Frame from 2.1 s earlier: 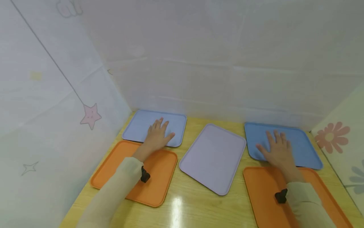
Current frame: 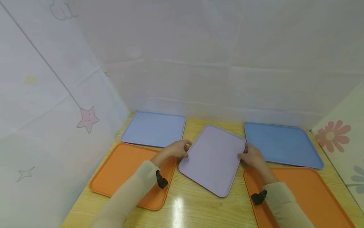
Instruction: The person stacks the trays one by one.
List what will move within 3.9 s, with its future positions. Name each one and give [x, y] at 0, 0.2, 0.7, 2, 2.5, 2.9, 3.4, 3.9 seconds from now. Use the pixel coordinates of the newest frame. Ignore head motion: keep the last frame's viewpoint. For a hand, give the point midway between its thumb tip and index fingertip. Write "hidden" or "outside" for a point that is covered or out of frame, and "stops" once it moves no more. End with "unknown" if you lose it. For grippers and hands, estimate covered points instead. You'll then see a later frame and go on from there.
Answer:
left hand: [185, 151] [185, 151] [183, 156] [183, 155] [165, 147] [151, 147] [137, 146] [124, 146]
right hand: [237, 151] [237, 149] [234, 145] [230, 143] stops

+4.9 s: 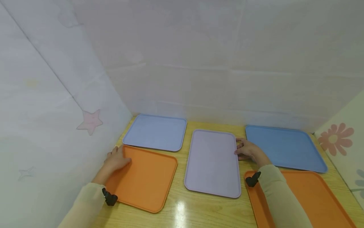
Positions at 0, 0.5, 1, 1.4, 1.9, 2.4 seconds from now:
orange tray: [136, 177] [137, 176] [138, 177] [138, 177] [143, 170] [155, 162]
right hand: [231, 147] [230, 146] [231, 146] [232, 147] [234, 146] [222, 153]

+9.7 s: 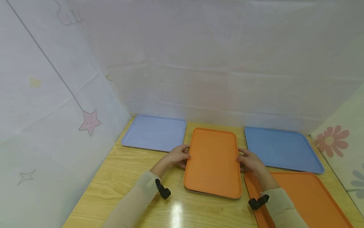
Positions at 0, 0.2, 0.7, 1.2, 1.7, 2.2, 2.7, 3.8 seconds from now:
right hand: [232, 154] [232, 154] [232, 156] [232, 156] [241, 154] [259, 160] [283, 169] [310, 180]

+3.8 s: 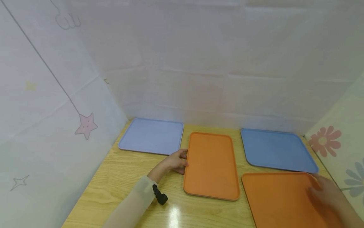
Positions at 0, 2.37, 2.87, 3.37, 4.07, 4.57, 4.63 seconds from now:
orange tray: [291, 205] hidden hidden hidden [236, 157] [225, 153] [224, 152]

